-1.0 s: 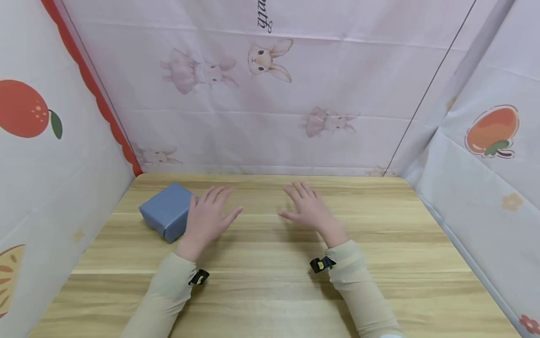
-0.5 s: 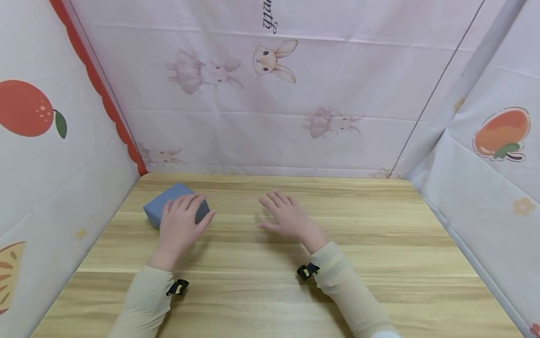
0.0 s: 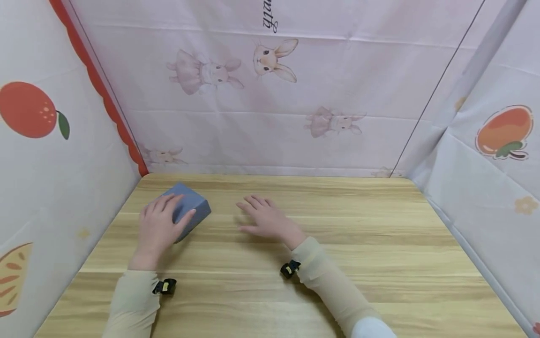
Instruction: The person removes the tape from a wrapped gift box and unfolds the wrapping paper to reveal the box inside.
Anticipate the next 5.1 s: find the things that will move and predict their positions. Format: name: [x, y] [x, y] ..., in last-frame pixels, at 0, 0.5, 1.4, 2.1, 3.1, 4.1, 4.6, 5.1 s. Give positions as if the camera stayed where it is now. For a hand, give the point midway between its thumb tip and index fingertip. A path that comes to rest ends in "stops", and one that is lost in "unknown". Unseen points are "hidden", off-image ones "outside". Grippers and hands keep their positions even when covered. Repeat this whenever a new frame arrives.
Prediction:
blue gift box: [186, 208] [181, 210] [183, 212] [196, 211] [224, 208] [261, 210] [273, 213] [282, 215]
blue wrapping paper: [186, 208] [181, 210] [183, 212] [196, 211] [224, 208] [261, 210] [273, 213] [282, 215]
left hand: [185, 205] [169, 208] [168, 214] [183, 213] [215, 208] [251, 209] [264, 211] [277, 212]
right hand: [235, 215] [210, 213] [199, 214] [213, 214] [243, 216] [278, 221] [289, 226] [297, 228]

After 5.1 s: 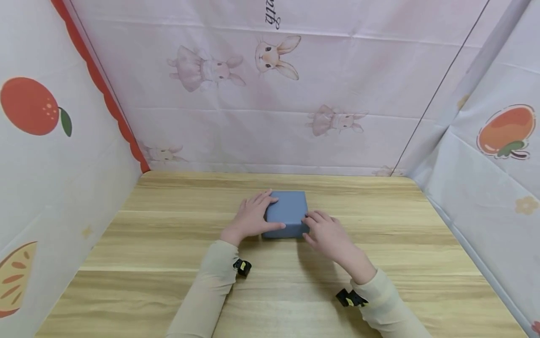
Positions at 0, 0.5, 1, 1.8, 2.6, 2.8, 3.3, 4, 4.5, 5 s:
blue gift box: [285, 213] [285, 213] [285, 213] [286, 212] [287, 210] [287, 207] [292, 205] [290, 196] [287, 197] [288, 200]
blue wrapping paper: [285, 213] [285, 213] [285, 213] [286, 212] [287, 210] [287, 207] [292, 205] [290, 196] [287, 197] [288, 200]
left hand: [278, 211] [275, 208] [268, 205] [268, 210] [269, 204] [271, 203] [273, 206] [270, 199] stops
right hand: [299, 227] [299, 219] [294, 205] [297, 212] [297, 205] [299, 202] [308, 196] [311, 192] [306, 195] [303, 197]

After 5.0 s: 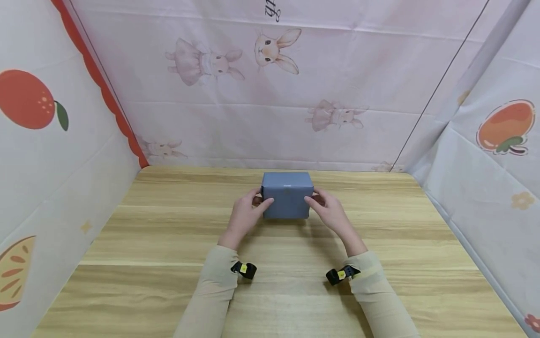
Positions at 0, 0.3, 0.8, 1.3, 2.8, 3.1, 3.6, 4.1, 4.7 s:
blue gift box: [287, 195] [288, 198] [289, 205] stops
blue wrapping paper: [287, 195] [288, 198] [289, 205] stops
left hand: [266, 194] [266, 195] [267, 198] [267, 200] [266, 201] [265, 204] stops
right hand: [303, 192] [304, 192] [304, 196] [302, 201] [302, 191] [291, 191] [285, 189] stops

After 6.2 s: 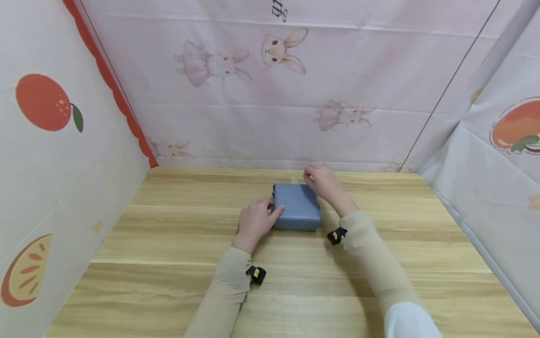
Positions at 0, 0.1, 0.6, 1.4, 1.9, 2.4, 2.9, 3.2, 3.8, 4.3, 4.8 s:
right hand: [301, 176] [302, 178] [309, 193] [310, 199] [313, 199] [318, 199] [313, 199] [317, 198] [319, 197] [314, 196] [309, 198]

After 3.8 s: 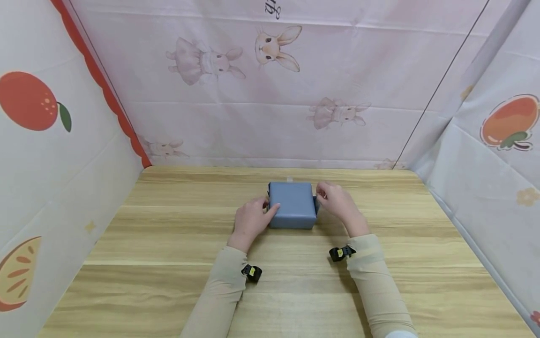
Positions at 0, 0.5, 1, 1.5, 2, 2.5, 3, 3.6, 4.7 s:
left hand: [270, 206] [270, 205] [270, 205] [271, 203] [266, 198] [263, 198] [254, 199] [254, 198] [271, 183]
right hand: [314, 195] [309, 194] [304, 196] [305, 197] [305, 197] [305, 197] [304, 197] [305, 196] [302, 186]

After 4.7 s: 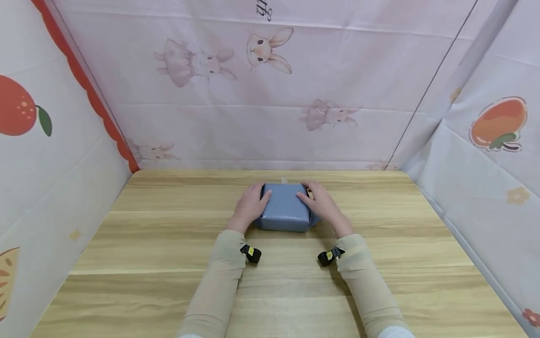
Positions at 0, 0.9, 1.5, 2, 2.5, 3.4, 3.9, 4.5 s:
blue wrapping paper: [285, 207] [286, 206] [286, 204] [285, 203] [284, 207] [287, 241] [288, 258] [286, 258]
left hand: [264, 185] [269, 185] [268, 183] [267, 178] [268, 182] [264, 251] [263, 274] [276, 270]
right hand: [296, 188] [293, 184] [290, 179] [291, 180] [302, 195] [313, 256] [310, 271] [292, 266]

